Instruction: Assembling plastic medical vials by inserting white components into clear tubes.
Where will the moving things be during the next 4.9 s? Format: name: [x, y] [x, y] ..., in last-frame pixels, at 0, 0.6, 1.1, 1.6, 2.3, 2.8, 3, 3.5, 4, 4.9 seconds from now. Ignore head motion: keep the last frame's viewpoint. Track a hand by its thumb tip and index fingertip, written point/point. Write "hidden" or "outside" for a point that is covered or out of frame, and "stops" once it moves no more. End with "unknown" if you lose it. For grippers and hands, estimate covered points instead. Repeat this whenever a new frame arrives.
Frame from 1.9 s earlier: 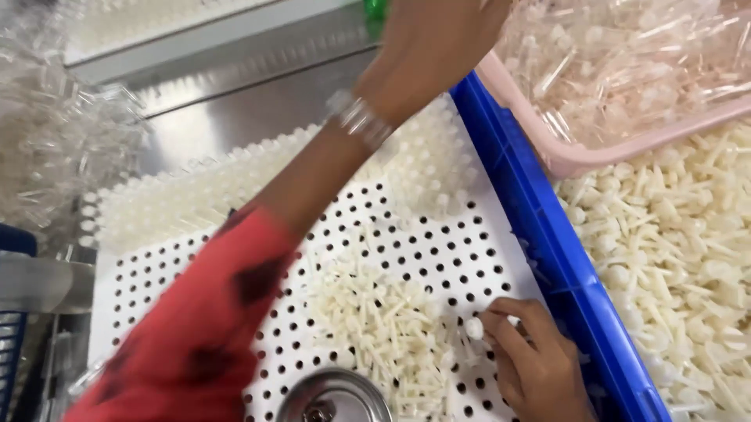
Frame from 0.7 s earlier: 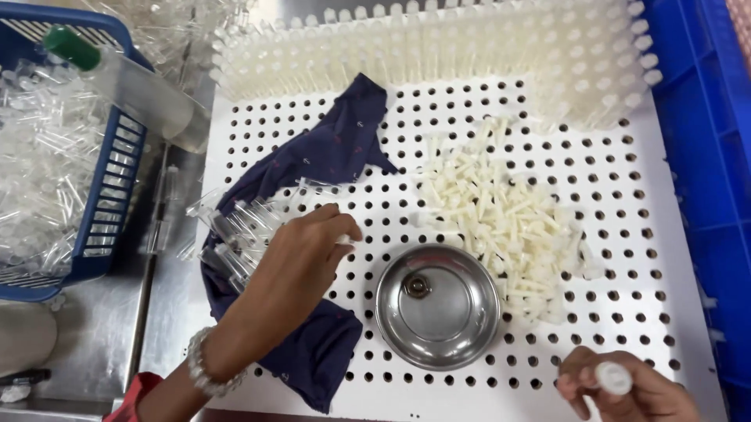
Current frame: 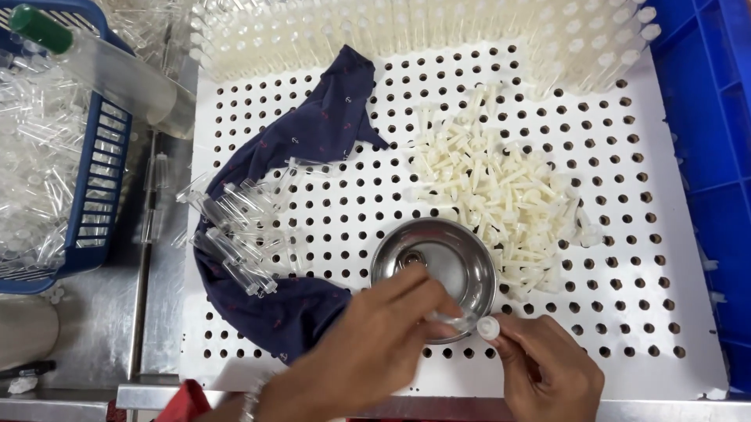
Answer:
white plastic applicator cap: [488, 328] [519, 367] hidden hidden hidden hidden hidden hidden hidden hidden
clear plastic tube: [452, 320] [505, 347] hidden hidden hidden hidden hidden hidden hidden hidden
white plastic applicator cap: hidden hidden hidden [548, 302] [540, 344] [489, 350] [489, 380] hidden hidden hidden
clear plastic tube: hidden hidden hidden hidden hidden [459, 339] [447, 349] hidden hidden hidden
white plastic applicator cap: hidden hidden hidden hidden hidden hidden hidden hidden [518, 316] [597, 362]
left hand: [410, 316]/[442, 303] [483, 317]/[502, 318] [558, 82]/[582, 72] [261, 245]/[291, 236] [415, 306]/[448, 295] [440, 348]/[444, 333] [432, 355]/[464, 359] [665, 109]/[697, 101] [539, 64]/[543, 59] [276, 156]/[302, 156]
right hand: [492, 333]/[494, 317] [515, 381]/[512, 376] [535, 306]/[549, 275] [546, 304]/[553, 293] [533, 348]/[540, 335] [497, 349]/[495, 329] [498, 369]/[493, 377] [571, 313]/[559, 296] [545, 333]/[531, 310] [595, 354]/[585, 348]

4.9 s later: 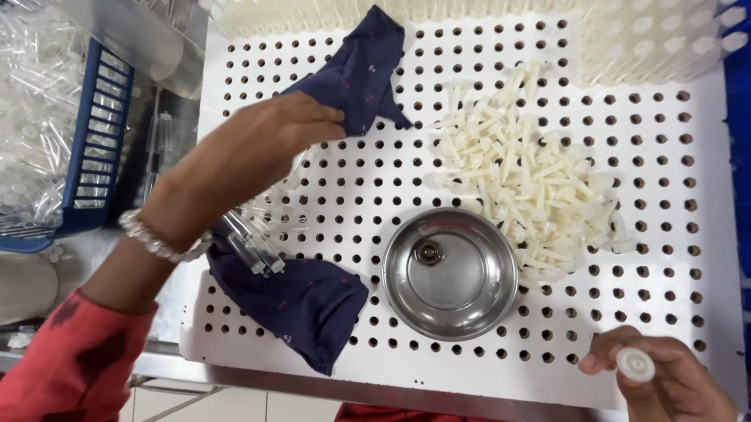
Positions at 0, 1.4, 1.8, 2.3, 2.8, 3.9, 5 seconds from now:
white plastic applicator cap: [634, 365] [513, 348] [505, 378] [528, 379] [508, 382] hidden hidden
clear plastic tube: hidden [491, 341] [512, 371] [538, 368] [531, 365] hidden hidden
left hand: [309, 128]/[336, 131] [485, 356]/[485, 337] [478, 379]/[498, 381] [513, 383]/[522, 376] [496, 368]/[515, 378] [630, 80]/[651, 64] [379, 195]/[411, 179]
right hand: [632, 356]/[621, 349] [518, 353]/[510, 336] [513, 377]/[508, 378] [538, 374]/[527, 366] [516, 382]/[515, 390] [656, 238]/[671, 210] [665, 313]/[669, 296]

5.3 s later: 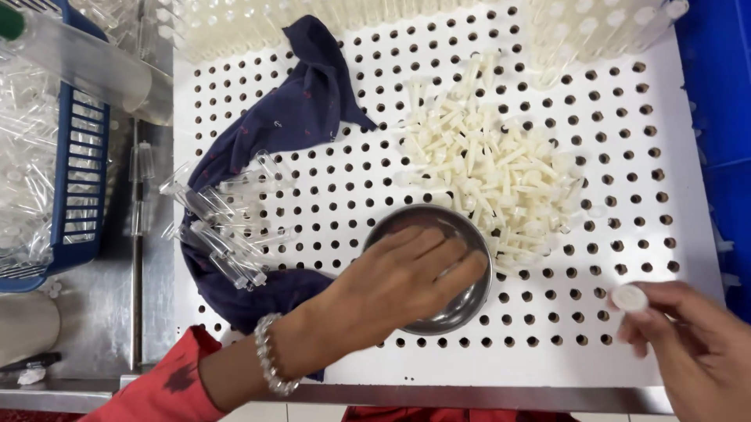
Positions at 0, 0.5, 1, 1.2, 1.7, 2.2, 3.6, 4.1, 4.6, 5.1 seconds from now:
white plastic applicator cap: [629, 299] [492, 311] [498, 351] [592, 274] hidden hidden hidden hidden hidden hidden
clear plastic tube: hidden [446, 303] [495, 337] [589, 246] hidden hidden hidden hidden hidden hidden
white plastic applicator cap: hidden hidden hidden hidden hidden [586, 241] [483, 324] [490, 340] [502, 363] [502, 365]
clear plastic tube: hidden hidden hidden hidden hidden hidden [451, 304] [462, 337] [487, 356] [509, 354]
left hand: [428, 280]/[469, 254] [426, 309]/[433, 289] [468, 317]/[487, 318] [579, 223]/[581, 211] [520, 69]/[566, 50] [258, 183]/[279, 162] [444, 320]/[437, 304] [440, 354]/[440, 350] [482, 400]/[478, 388] [466, 345]/[487, 353]
right hand: [639, 302]/[632, 289] [510, 314]/[504, 293] [510, 363]/[521, 383] [584, 321]/[571, 294] [576, 247]/[580, 222] [586, 248]/[607, 235] [495, 323]/[489, 306] [515, 341]/[501, 337] [514, 369]/[507, 376] [519, 365]/[517, 374]

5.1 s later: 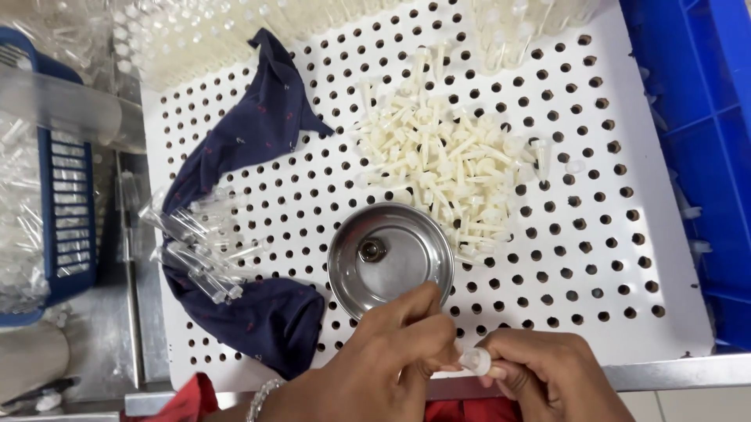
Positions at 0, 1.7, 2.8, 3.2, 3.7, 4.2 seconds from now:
white plastic applicator cap: hidden [590, 267] [476, 321] [478, 368] hidden hidden
clear plastic tube: hidden [269, 194] [437, 326] [447, 370] hidden hidden
left hand: [420, 350]/[436, 357] [248, 207]/[261, 181] [417, 338]/[415, 324] [407, 364]/[425, 376] [602, 28]/[612, 19] [279, 126]/[314, 116]
right hand: [493, 360]/[492, 368] [625, 256]/[626, 248] [488, 319]/[481, 298] [489, 365]/[485, 370] [478, 288]/[489, 269] [560, 303]/[572, 293]

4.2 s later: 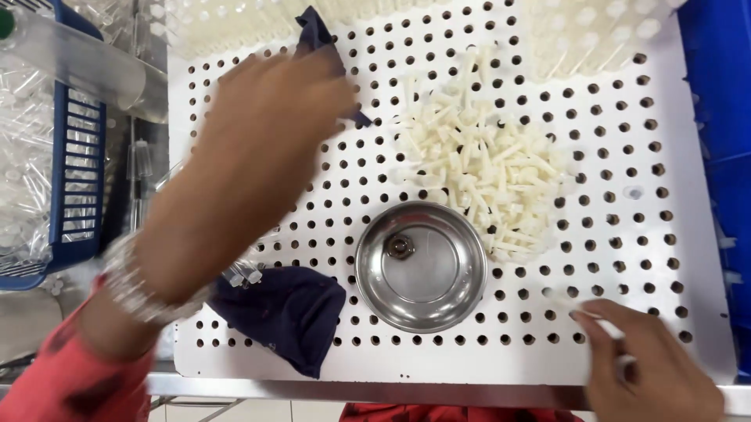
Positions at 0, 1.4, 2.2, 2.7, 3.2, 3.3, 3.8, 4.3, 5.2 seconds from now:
white plastic applicator cap: [581, 311] [510, 318] [476, 375] hidden hidden hidden hidden hidden hidden
white plastic applicator cap: hidden hidden hidden hidden hidden [563, 153] hidden hidden [498, 351]
clear plastic tube: hidden hidden hidden hidden hidden hidden hidden [354, 197] [472, 352]
left hand: [337, 101]/[374, 95] [365, 271]/[410, 244] [423, 361]/[453, 370] [695, 52]/[709, 43] [649, 37]/[702, 21] [550, 61]/[625, 30] [275, 236]/[274, 221] [329, 233]/[366, 211] [450, 365]/[453, 352]
right hand: [584, 312]/[599, 304] [518, 327]/[514, 305] [490, 374]/[487, 380] [613, 255]/[605, 237] [568, 173]/[592, 149] [560, 168]/[581, 143] unknown

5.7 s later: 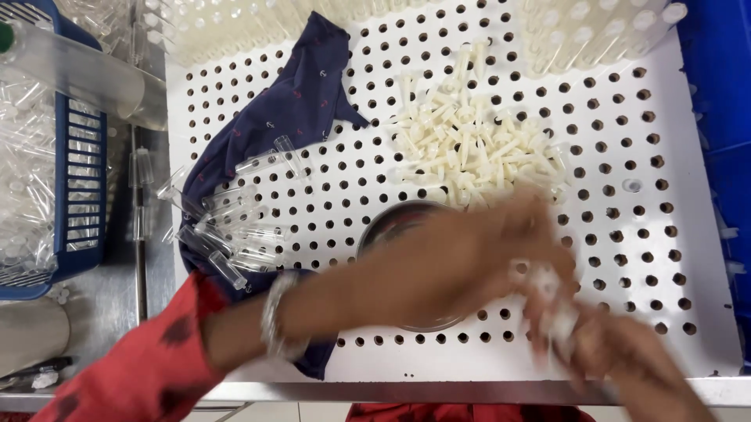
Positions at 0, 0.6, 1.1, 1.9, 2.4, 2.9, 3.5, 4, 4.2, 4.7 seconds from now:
white plastic applicator cap: hidden [567, 171] [636, 213] [549, 317] [499, 337] [559, 269] hidden hidden hidden hidden
clear plastic tube: hidden hidden [312, 181] [399, 262] [473, 331] [547, 231] hidden hidden hidden hidden
white plastic applicator cap: hidden hidden hidden hidden hidden hidden hidden [591, 216] [650, 228] [640, 237]
left hand: [534, 278]/[550, 266] [391, 119]/[420, 99] [326, 193]/[316, 178] [384, 285]/[413, 259] [447, 330]/[456, 329] [530, 228]/[561, 227] [587, 67]/[571, 83] [248, 169]/[242, 175] [250, 184]/[265, 165] [414, 294]/[450, 267]
right hand: [558, 339]/[535, 333] [573, 180]/[588, 168] [639, 235]/[650, 228] [551, 331]/[560, 316] [530, 342]/[509, 318] [550, 319]/[538, 316] [569, 218]/[567, 199] [587, 223]/[593, 210] [633, 234]/[646, 233] [654, 255]/[651, 256]

